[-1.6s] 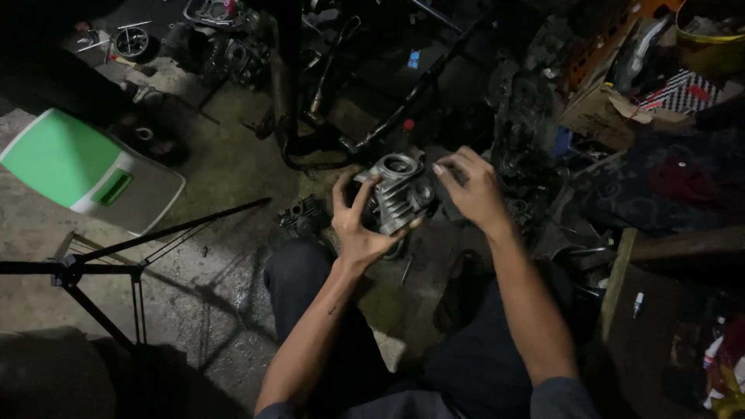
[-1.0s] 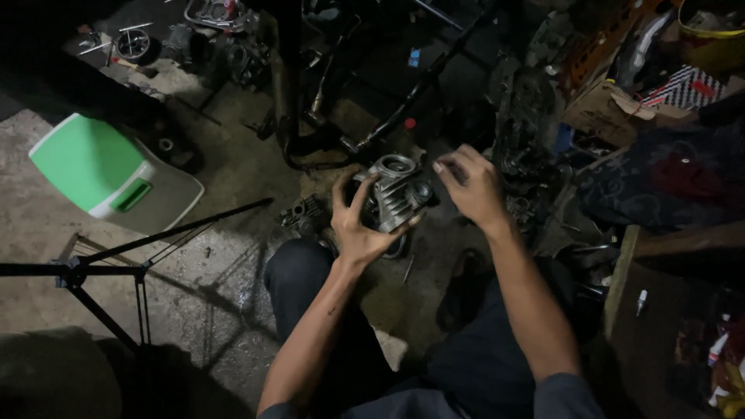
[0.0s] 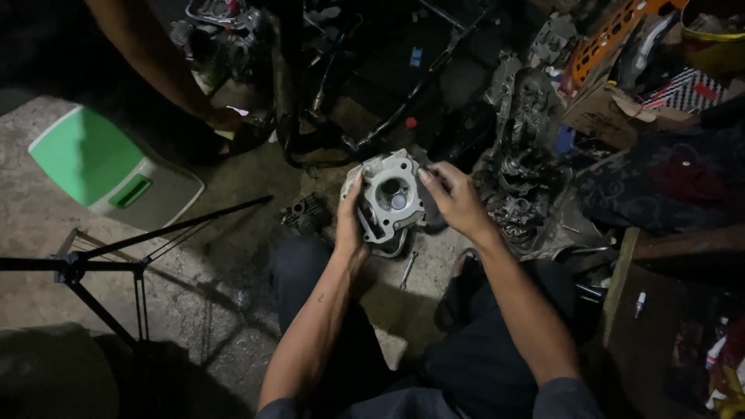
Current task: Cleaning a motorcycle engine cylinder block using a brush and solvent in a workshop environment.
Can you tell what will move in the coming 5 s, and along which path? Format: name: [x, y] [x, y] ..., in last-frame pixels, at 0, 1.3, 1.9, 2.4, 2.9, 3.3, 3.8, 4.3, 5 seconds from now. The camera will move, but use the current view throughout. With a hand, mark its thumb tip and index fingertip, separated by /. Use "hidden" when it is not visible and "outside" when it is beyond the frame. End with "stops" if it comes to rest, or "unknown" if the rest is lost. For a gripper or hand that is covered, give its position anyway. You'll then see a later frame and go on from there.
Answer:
silver finned engine cylinder head: [388, 196] [394, 198] [373, 194] [373, 192] [372, 189] [375, 190] stops
dark grey sandpaper piece: [433, 196] [438, 188] [408, 200] [402, 198] [400, 220] [409, 198] [413, 222] [408, 218] [412, 209]
left hand: [357, 172]/[355, 170] [371, 181]/[370, 183] [368, 182]/[342, 178] [377, 183]/[341, 174] [386, 188]/[343, 174] [378, 183]/[343, 170] [391, 187]/[343, 169] [392, 188]/[345, 171] [399, 192]/[352, 174]
right hand: [420, 171]/[418, 176] [434, 162]/[430, 164] [401, 197]/[399, 196] [406, 190]/[405, 187] [395, 193]/[389, 201] [408, 186]/[409, 184] [409, 197]/[403, 199] [399, 192]/[396, 186] [412, 178]/[407, 179]

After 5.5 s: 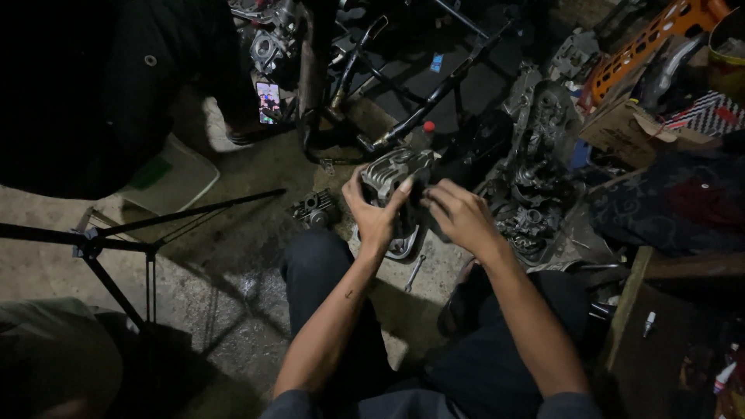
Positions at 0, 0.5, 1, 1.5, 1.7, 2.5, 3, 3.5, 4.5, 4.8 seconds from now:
dark grey sandpaper piece: [430, 200] [427, 198] [429, 199] [434, 211] [446, 216] [441, 218] [425, 229] [424, 210] [424, 205] [427, 203]
left hand: [411, 186]/[367, 165] [409, 184]/[370, 167] [407, 181]/[369, 167] [403, 181]/[367, 170] [399, 178]/[363, 167] [386, 171]/[352, 167] [384, 168]/[353, 171] [403, 179]/[366, 170] [407, 182]/[368, 174] [409, 183]/[368, 175]
right hand: [430, 202]/[428, 198] [422, 190]/[423, 187] [419, 189]/[417, 187] [412, 204]/[411, 201] [430, 205]/[430, 201] [425, 208]/[424, 204] [405, 221]/[403, 214] [412, 201]/[411, 197] [417, 196]/[416, 195] [424, 190]/[421, 189]

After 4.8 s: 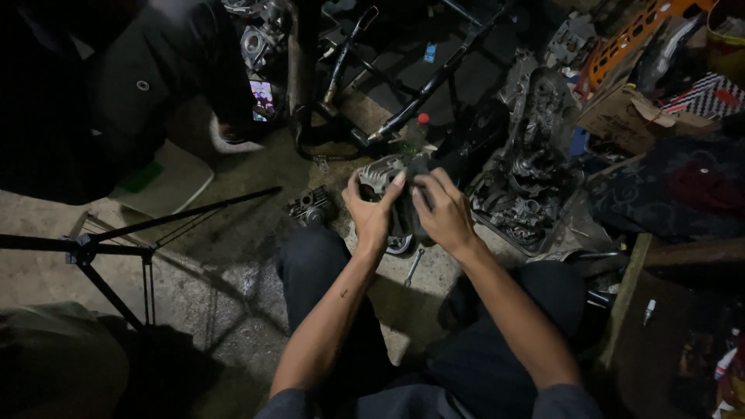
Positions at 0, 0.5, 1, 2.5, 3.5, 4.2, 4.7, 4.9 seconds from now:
dark grey sandpaper piece: [420, 197] [436, 194] [434, 187] [437, 184] [432, 191] [424, 201] [426, 226] [429, 222]
left hand: [401, 178]/[360, 171] [406, 186]/[366, 170] [420, 197]/[371, 168] [415, 191]/[372, 166] [407, 187]/[367, 167] [397, 179]/[361, 164] [385, 174]/[350, 163] [377, 167]/[345, 160]
right hand: [417, 184]/[414, 183] [432, 170]/[430, 168] [429, 167]/[426, 165] [433, 165]/[432, 165] [423, 177]/[423, 172] [415, 185]/[410, 181] [409, 216]/[407, 212] [414, 211]/[413, 205]

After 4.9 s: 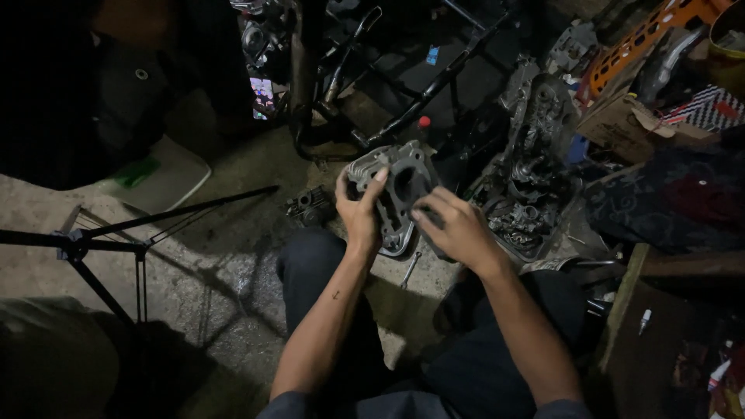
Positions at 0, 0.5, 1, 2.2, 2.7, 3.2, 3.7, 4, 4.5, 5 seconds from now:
silver finned engine cylinder head: [390, 185] [393, 185] [394, 189] [411, 197] [415, 198] [412, 202] [409, 203] stops
dark grey sandpaper piece: [433, 225] [446, 202] [437, 203] [460, 194] [462, 192] [465, 192] [431, 192] [430, 199] [428, 197] [421, 195]
left hand: [383, 168]/[350, 160] [384, 170]/[348, 162] [395, 171]/[354, 161] [395, 174]/[395, 175] [386, 175]/[403, 182] [388, 175]/[383, 172] [397, 177]/[379, 171] [401, 175]/[380, 168] [401, 178]/[380, 168] [397, 180]/[375, 173]
right hand: [418, 214]/[417, 207] [440, 184]/[441, 182] [428, 187]/[430, 184] [451, 177]/[450, 171] [453, 175]/[451, 169] [458, 178]/[454, 171] [419, 199]/[419, 194] [424, 214]/[420, 205] [423, 206]/[419, 199] [415, 206]/[412, 196]

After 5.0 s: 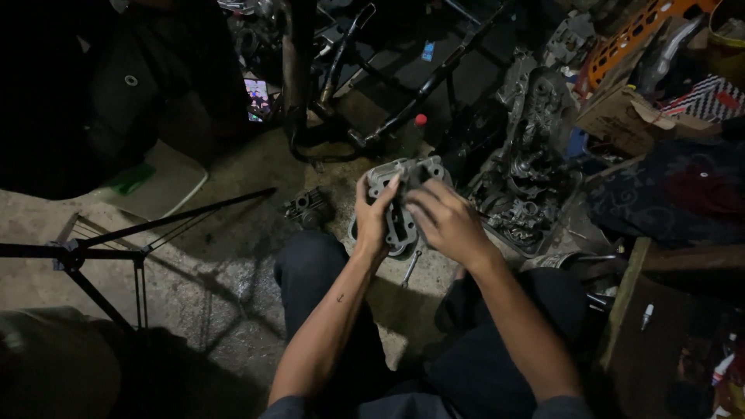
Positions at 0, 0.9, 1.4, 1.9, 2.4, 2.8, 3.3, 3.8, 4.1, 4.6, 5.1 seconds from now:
dark grey sandpaper piece: [417, 193] [427, 210] [434, 189] [425, 203] [422, 211] [418, 187] [424, 200] [421, 190] [433, 217] [421, 197] [418, 193]
right hand: [411, 205]/[407, 195] [416, 211]/[411, 206] [427, 173]/[427, 170] [413, 194]/[411, 186] [412, 203]/[409, 201] [414, 181]/[417, 176] [420, 195]/[413, 187] [422, 183]/[415, 179] [422, 201]/[413, 197] [419, 188]/[415, 182] [422, 181]/[416, 175]

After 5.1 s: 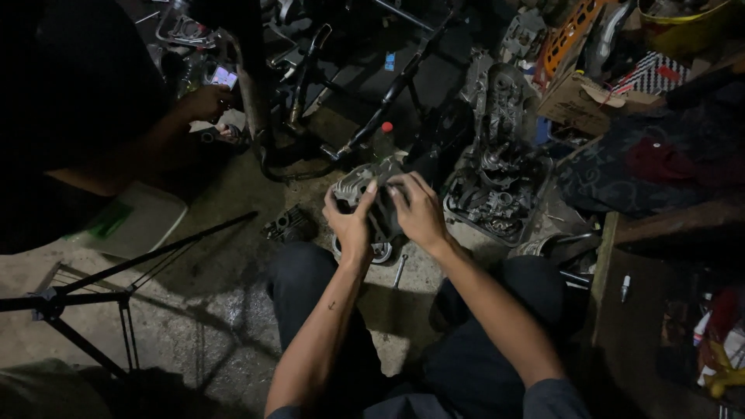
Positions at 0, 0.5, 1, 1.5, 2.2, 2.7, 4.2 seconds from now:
dark grey sandpaper piece: [391, 200] [390, 206] [394, 207] [392, 208] [398, 202] [393, 207] [410, 208]
left hand: [373, 184]/[338, 183] [366, 182]/[333, 186] [373, 186]/[337, 186] [373, 185]/[336, 185] [376, 188]/[338, 186] [373, 187]/[338, 187] [389, 195]/[347, 187]
right hand: [393, 188]/[387, 184] [387, 205]/[381, 197] [389, 193]/[386, 186] [390, 196]/[386, 189] [395, 187]/[391, 182] [388, 202]/[383, 198] [404, 183]/[402, 180]

